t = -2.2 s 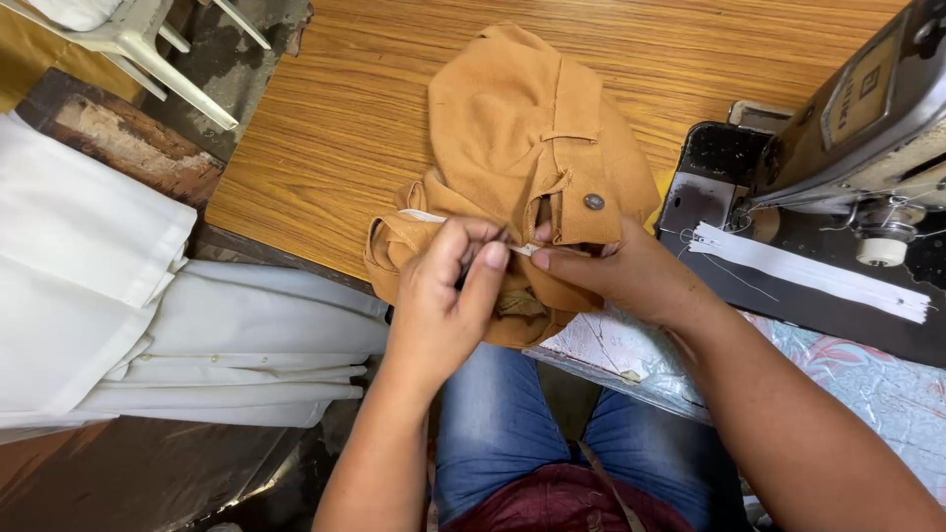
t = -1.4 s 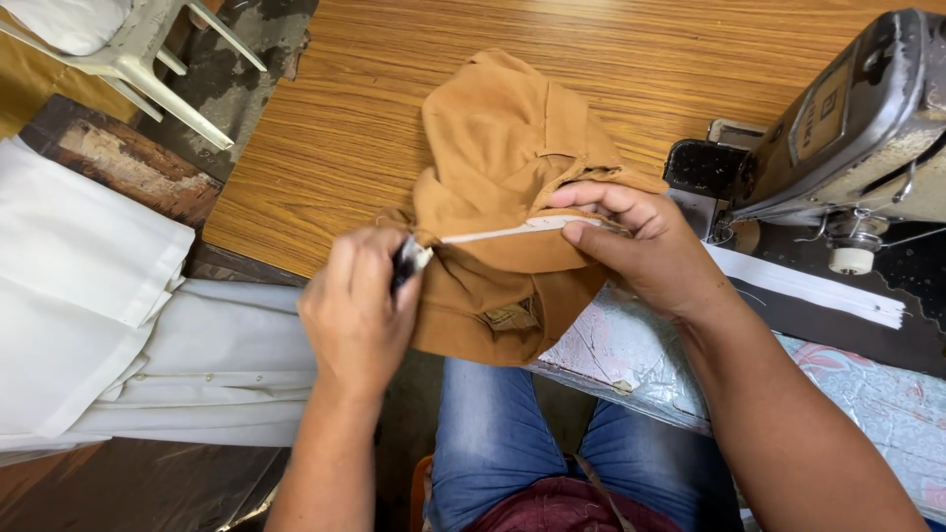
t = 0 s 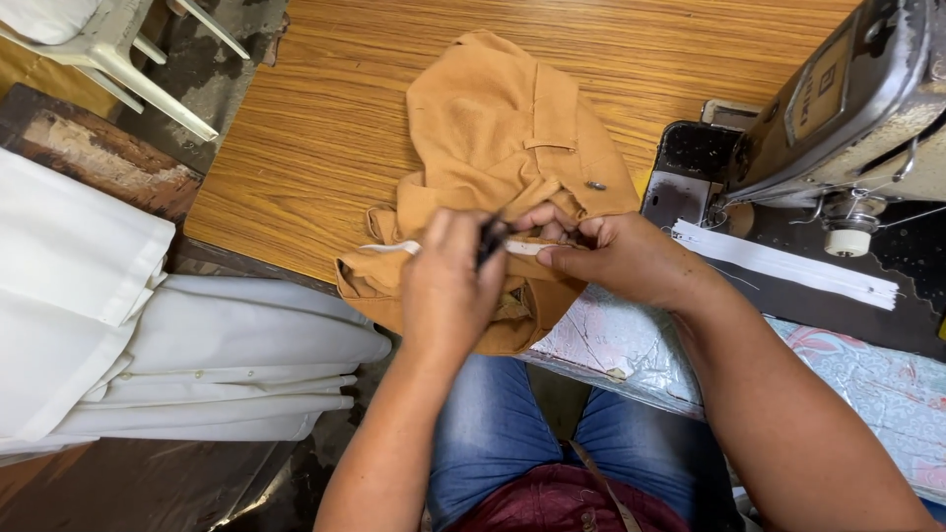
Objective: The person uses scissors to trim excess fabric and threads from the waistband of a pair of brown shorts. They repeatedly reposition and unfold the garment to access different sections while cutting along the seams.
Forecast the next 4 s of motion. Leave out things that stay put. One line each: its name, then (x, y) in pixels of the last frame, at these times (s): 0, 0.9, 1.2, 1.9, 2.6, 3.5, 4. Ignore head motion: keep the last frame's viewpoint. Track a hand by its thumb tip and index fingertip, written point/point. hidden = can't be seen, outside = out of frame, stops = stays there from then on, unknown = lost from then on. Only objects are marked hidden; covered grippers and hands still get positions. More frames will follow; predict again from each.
black thread snips: (489, 239) (438, 244) (442, 263) (484, 289) (468, 257) (470, 291) (470, 281)
left hand: (502, 245)/(490, 224) (465, 226)/(463, 229) (479, 250)/(466, 235) (506, 295)/(483, 276) (498, 248)/(488, 237) (488, 296)/(468, 274) (485, 286)/(468, 273)
right hand: (553, 267)/(547, 257) (504, 273)/(495, 250) (509, 265)/(498, 245) (521, 270)/(509, 244) (501, 260)/(488, 243) stops

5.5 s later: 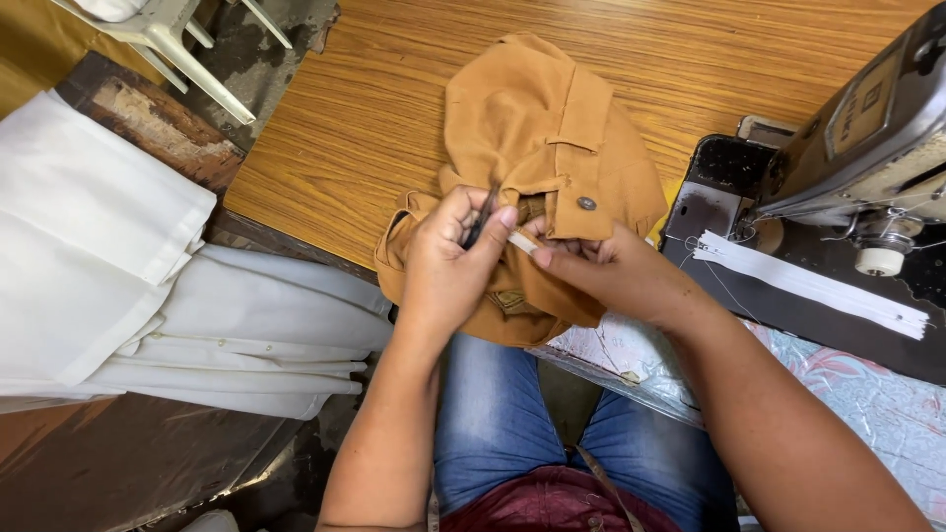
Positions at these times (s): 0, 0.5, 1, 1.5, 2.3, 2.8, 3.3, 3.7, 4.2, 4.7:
black thread snips: (480, 219) (475, 262) (492, 271) (495, 272) (479, 283) (474, 223) (496, 279) (497, 273) (488, 263) (464, 243)
left hand: (506, 212)/(506, 218) (500, 257)/(479, 232) (512, 275)/(491, 263) (515, 277)/(497, 260) (506, 272)/(502, 264) (496, 213)/(493, 220) (516, 287)/(496, 265) (518, 279)/(497, 262) (524, 264)/(492, 230) (498, 233)/(491, 225)

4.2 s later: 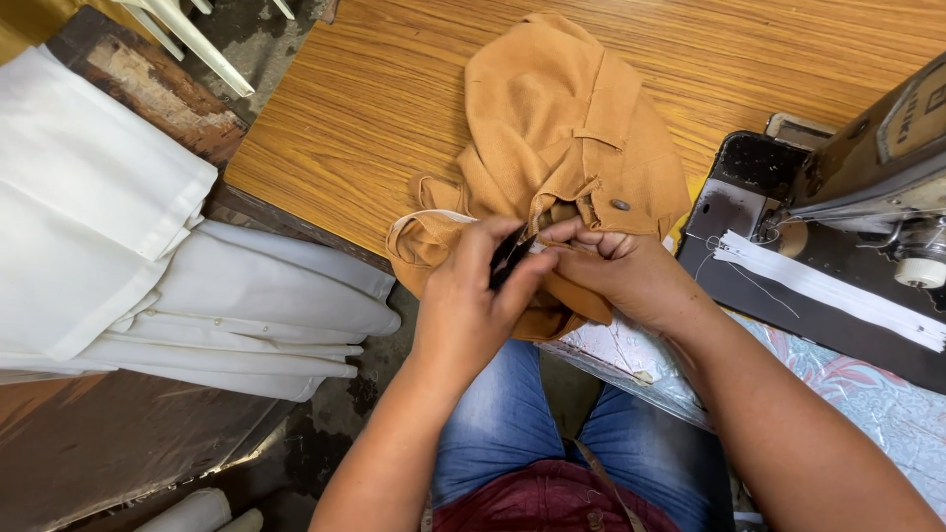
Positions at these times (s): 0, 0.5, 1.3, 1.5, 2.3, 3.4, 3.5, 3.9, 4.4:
black thread snips: (510, 254) (487, 232) (510, 266) (512, 267) (515, 261) (495, 226) (500, 221) (498, 256) (517, 270)
left hand: (548, 257)/(516, 220) (524, 223)/(517, 215) (526, 272)/(504, 258) (531, 277)/(508, 259) (530, 269)/(511, 254) (534, 215)/(524, 225) (537, 217)/(526, 227) (517, 256)/(506, 230) (539, 277)/(519, 265)

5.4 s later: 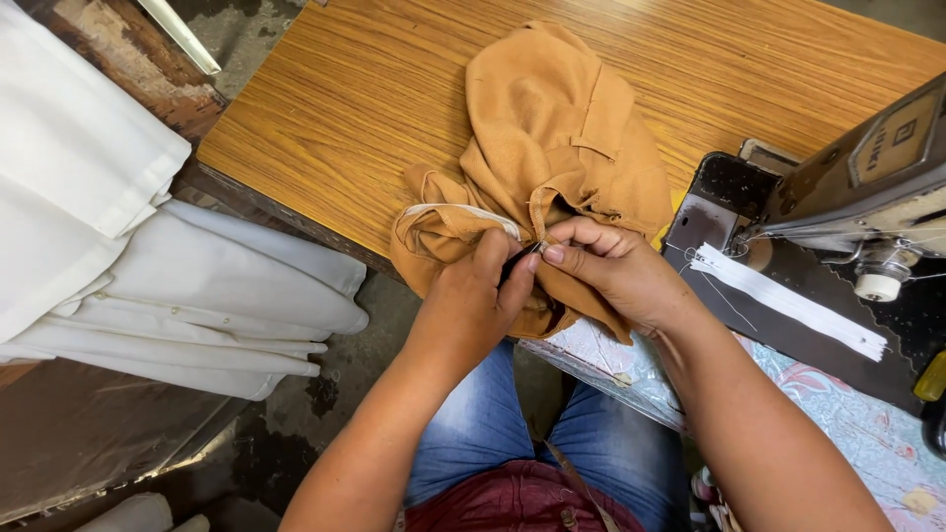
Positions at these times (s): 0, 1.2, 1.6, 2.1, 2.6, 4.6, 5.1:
brown shorts: (540, 177) (542, 173) (543, 189) (535, 189) (342, 173) hidden hidden
black thread snips: (517, 260) (446, 237) (361, 270) (266, 200) (27, 24) hidden hidden
left hand: (535, 267)/(517, 257) (487, 221)/(486, 202) (416, 266)/(373, 232) (427, 286)/(436, 265) (85, 24)/outside unknown
right hand: (539, 256)/(534, 248) (572, 212)/(571, 205) (613, 255)/(617, 254) (615, 225)/(610, 210) (487, 300)/(500, 289) (548, 280)/(508, 276) unknown

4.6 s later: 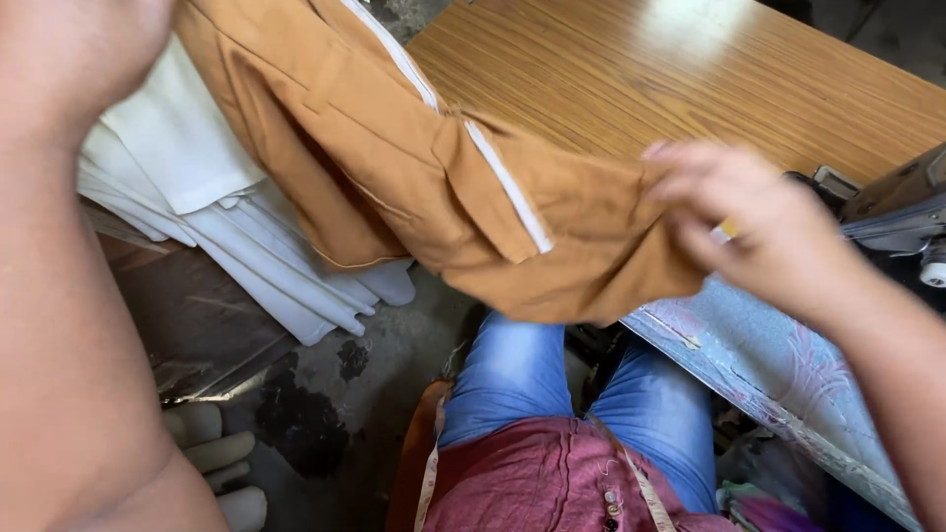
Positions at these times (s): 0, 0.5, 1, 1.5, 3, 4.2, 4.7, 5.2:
brown shorts: hidden hidden (573, 96) (588, 154) (631, 132) (586, 160) (576, 154) (580, 153)
black thread snips: hidden hidden hidden hidden (564, 70) (475, 74) (469, 65) (453, 61)

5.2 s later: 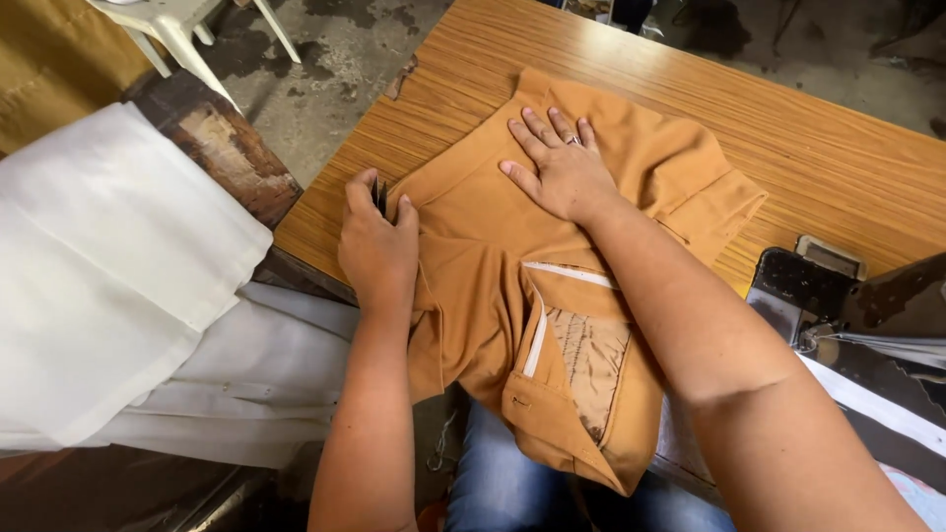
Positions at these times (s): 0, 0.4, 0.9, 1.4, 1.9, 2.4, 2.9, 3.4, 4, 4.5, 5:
brown shorts: (540, 266) (541, 265) (545, 273) (569, 266) (573, 272) (577, 289) (581, 287) (518, 288) (527, 289) (532, 294) (510, 297)
black thread snips: (380, 197) (383, 191) (316, 242) (402, 394) (532, 330) (527, 415) (426, 269) (455, 422) (572, 196) (539, 135) (445, 156)
left hand: (402, 204)/(373, 177) (404, 203)/(372, 170) (344, 225)/(335, 213) (424, 367)/(426, 351) (550, 326)/(541, 280) (546, 403)/(542, 369) (438, 271)/(418, 237) (483, 410)/(450, 397) (570, 197)/(576, 200) (551, 146)/(550, 121) (473, 161)/(454, 156)
right hand: (504, 166)/(512, 125) (492, 186)/(496, 146) (551, 354)/(536, 324) (649, 496)/(634, 433) (657, 460)/(644, 441) (706, 400)/(717, 388) (647, 305)/(687, 261) (583, 226)/(588, 191) (747, 392)/(710, 343) (714, 389)/(713, 373) (715, 361)/(728, 372)

